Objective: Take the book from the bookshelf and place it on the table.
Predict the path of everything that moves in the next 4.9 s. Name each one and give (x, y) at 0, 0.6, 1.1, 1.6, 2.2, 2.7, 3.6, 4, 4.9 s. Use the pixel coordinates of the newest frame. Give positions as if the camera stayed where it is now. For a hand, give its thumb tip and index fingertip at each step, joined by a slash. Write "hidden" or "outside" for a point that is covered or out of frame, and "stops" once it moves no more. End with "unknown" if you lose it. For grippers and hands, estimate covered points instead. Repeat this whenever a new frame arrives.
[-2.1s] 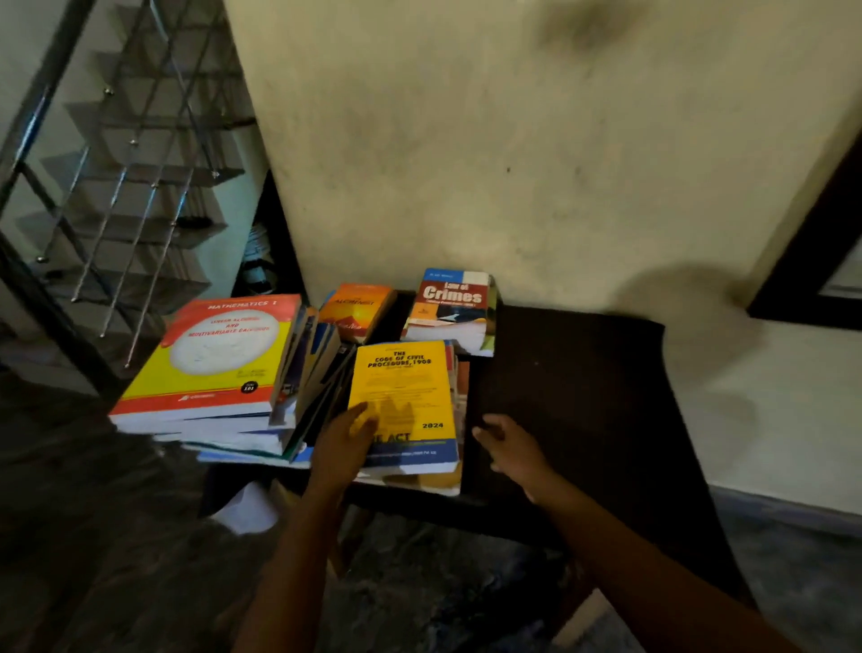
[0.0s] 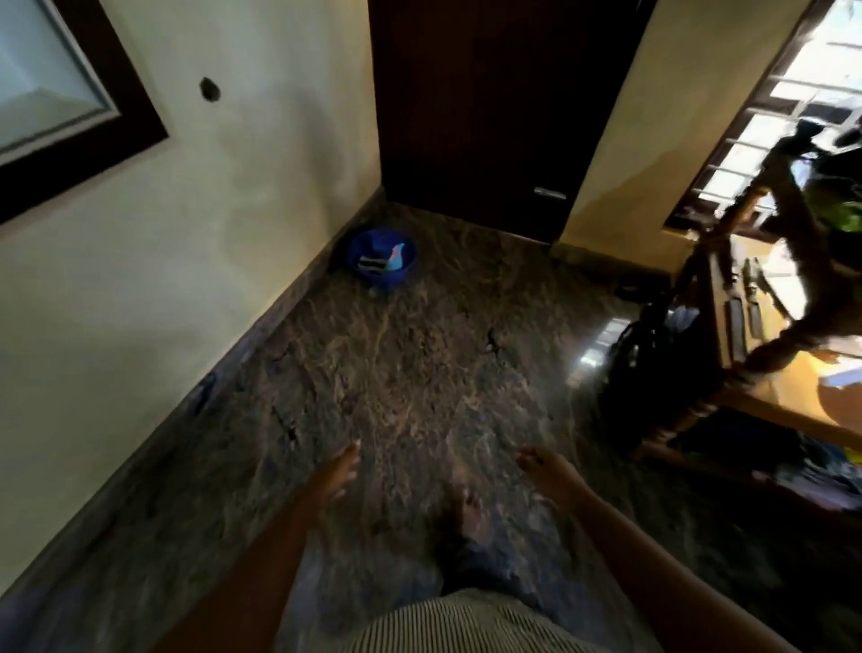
green and white striped rag: (373, 263) (373, 263) (373, 263) (373, 263) (369, 265) (380, 227) (407, 269) (406, 233) (493, 215)
blue spray bottle with pink nozzle: (395, 259) (395, 259) (395, 259) (395, 259) (395, 259) (391, 256) (386, 252) (380, 183) (437, 153)

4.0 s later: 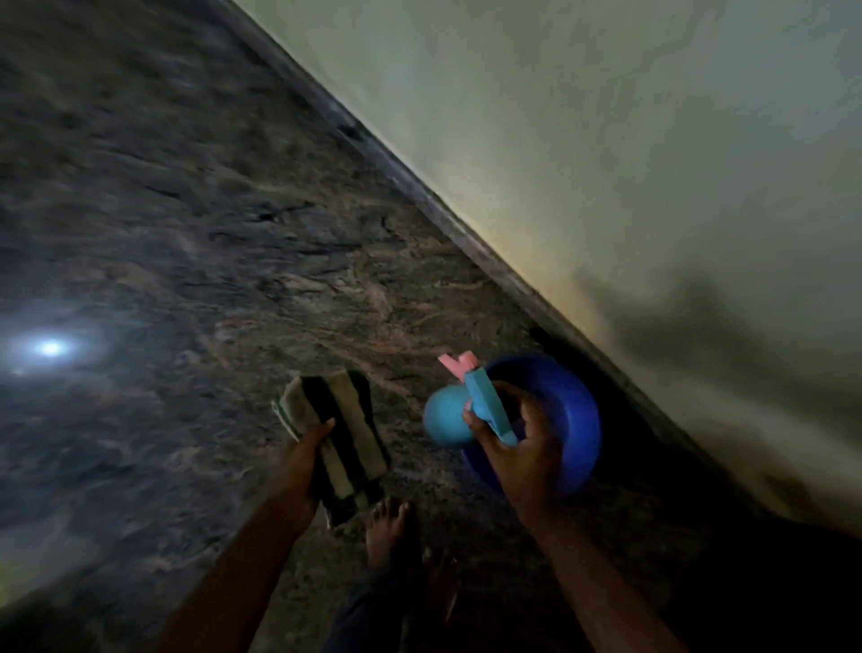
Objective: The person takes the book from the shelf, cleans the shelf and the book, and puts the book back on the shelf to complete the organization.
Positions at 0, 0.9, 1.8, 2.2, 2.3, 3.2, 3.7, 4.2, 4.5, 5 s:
green and white striped rag: (337, 438) outside outside outside outside outside outside outside outside outside
blue spray bottle with pink nozzle: (461, 411) hidden outside outside outside outside outside outside outside outside
left hand: (326, 420)/(334, 428) outside outside outside outside outside outside outside outside outside

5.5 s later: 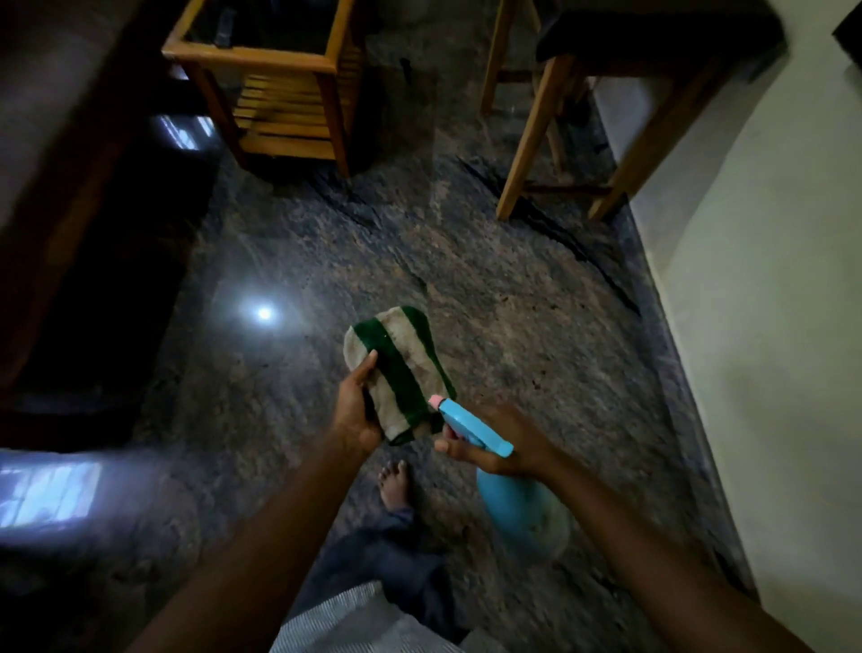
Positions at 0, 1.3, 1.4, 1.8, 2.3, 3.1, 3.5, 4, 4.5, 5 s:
green and white striped rag: (400, 372) (293, 593) (295, 595) (245, 643) outside outside outside outside outside (147, 255)
blue spray bottle with pink nozzle: (512, 487) (349, 543) (347, 544) (348, 544) (348, 544) (348, 544) (348, 544) (348, 544) (348, 544) hidden
dark brown wooden stool: outside outside outside outside outside outside outside outside (55, 472) (216, 295)
left hand: (382, 357)/(403, 353) (279, 586)/(292, 576) (279, 588)/(293, 577) (204, 646)/(233, 636) outside outside outside outside outside (54, 227)/(68, 247)
right hand: (437, 444)/(456, 445) (359, 558)/(354, 535) (361, 561)/(360, 536) (294, 615)/(294, 600) outside outside outside outside outside (231, 261)/(260, 286)

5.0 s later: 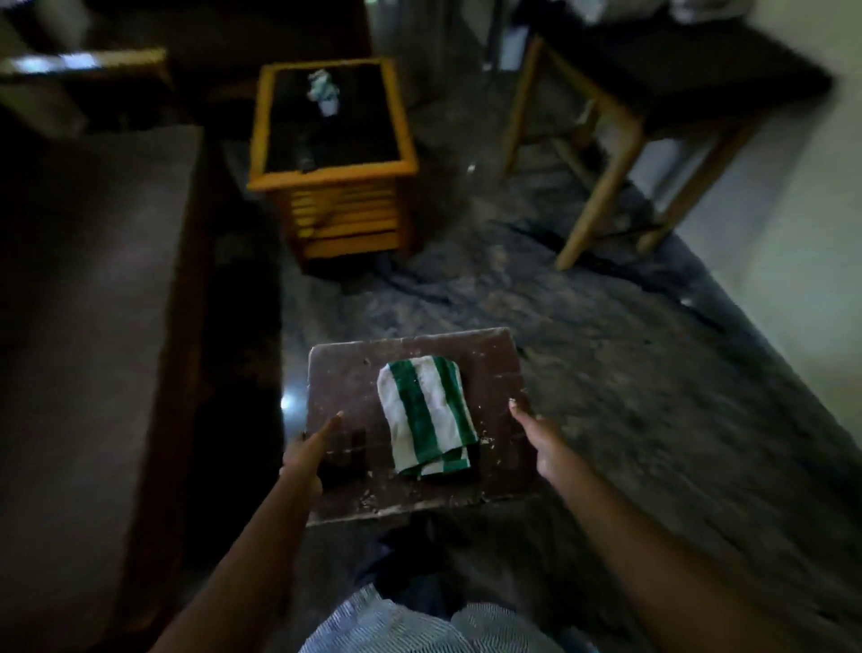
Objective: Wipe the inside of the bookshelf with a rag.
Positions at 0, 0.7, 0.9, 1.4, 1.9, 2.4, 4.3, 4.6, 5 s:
green and white striped rag: (427, 415) (655, 297) (693, 297) (742, 307) (726, 322) (733, 315) (791, 296) (773, 302) (773, 302)
dark brown wooden stool: (420, 425) (633, 313) (671, 312) (727, 312) (717, 323) stops
left hand: (347, 413)/(336, 425) (625, 232)/(614, 248) unknown
right hand: (503, 398)/(509, 413) (735, 322)/(715, 344) (782, 315)/(762, 334) (807, 333)/(784, 350) (785, 344)/(769, 359) (765, 291)/(781, 318) (847, 233)/(859, 244) outside outside

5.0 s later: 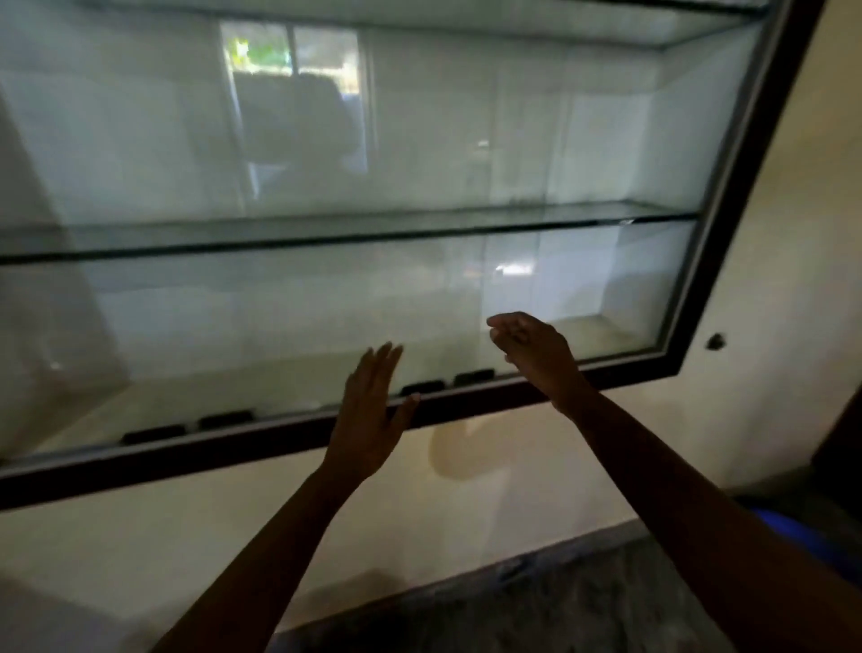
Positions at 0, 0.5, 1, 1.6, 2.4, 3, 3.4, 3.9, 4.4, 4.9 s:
sliding glass door panel: (303, 209) (422, 188) (356, 182) (430, 194) (474, 214) (432, 258) (429, 265) (420, 260) (420, 234) (420, 234)
sliding glass door panel: (242, 215) (242, 215) (533, 150) (584, 231) stops
left hand: (421, 390)/(398, 346) (519, 278)/(541, 248) (512, 267)/(520, 242) (599, 249)/(578, 241) (656, 258)/(639, 232) (610, 272)/(565, 281) (625, 272)/(581, 280) (627, 282)/(592, 280) (617, 343)/(593, 335) (357, 426)/(321, 440)
right hand: (492, 335)/(487, 328) (528, 277)/(522, 271) (522, 280)/(512, 276) (595, 263)/(579, 267) (645, 270)/(640, 265) (631, 283)/(631, 278) (644, 280)/(644, 277) (667, 291)/(654, 280) (661, 313)/(650, 302) (428, 340)/(407, 333)

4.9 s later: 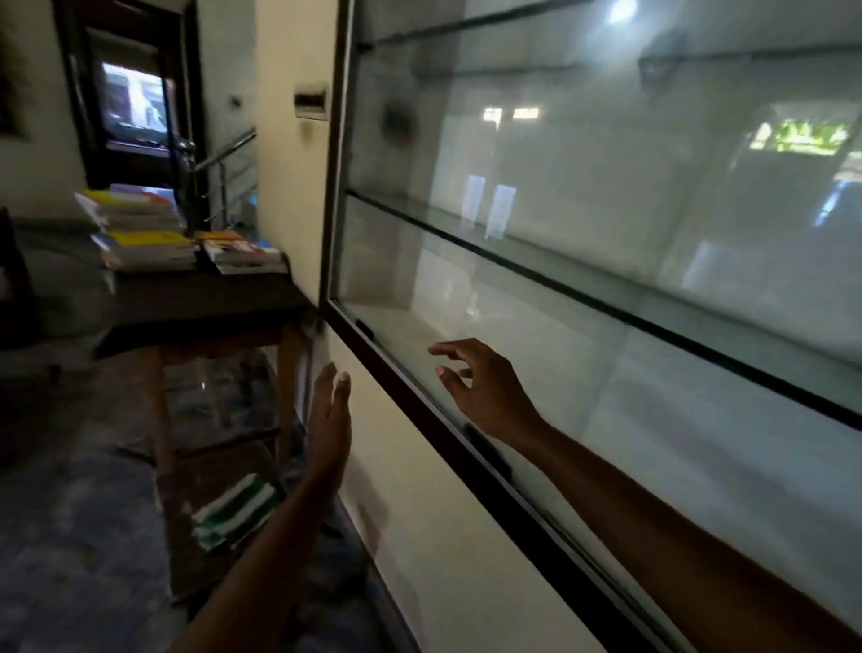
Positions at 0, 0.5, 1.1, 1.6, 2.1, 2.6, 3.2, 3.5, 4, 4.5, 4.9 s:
green and white striped rag: (236, 512) (236, 512) (236, 512) (236, 512) (236, 512) (236, 512) (236, 512) (236, 512) (240, 521) (254, 423) (289, 268)
sliding glass door panel: (471, 236) (445, 226) (458, 240) (505, 262) (559, 287) (606, 309) (459, 396) stops
left hand: (343, 375)/(338, 369) (311, 291)/(305, 291) (339, 285)/(363, 291) (370, 314)/(393, 320) (414, 338)/(423, 341) (434, 361)/(455, 368) (269, 445)/(277, 433) (130, 476)/(141, 469) (162, 477)/(167, 482) (177, 403)/(186, 402) (252, 253)/(267, 239)
right hand: (435, 365)/(426, 345) (350, 296)/(338, 280) (345, 284)/(357, 281) (393, 315)/(405, 315) (413, 330)/(428, 335) (440, 352)/(456, 360) (329, 415)/(324, 410) (255, 453)/(249, 456) (233, 504)/(252, 542) (238, 413)/(263, 416) (275, 259)/(296, 257)

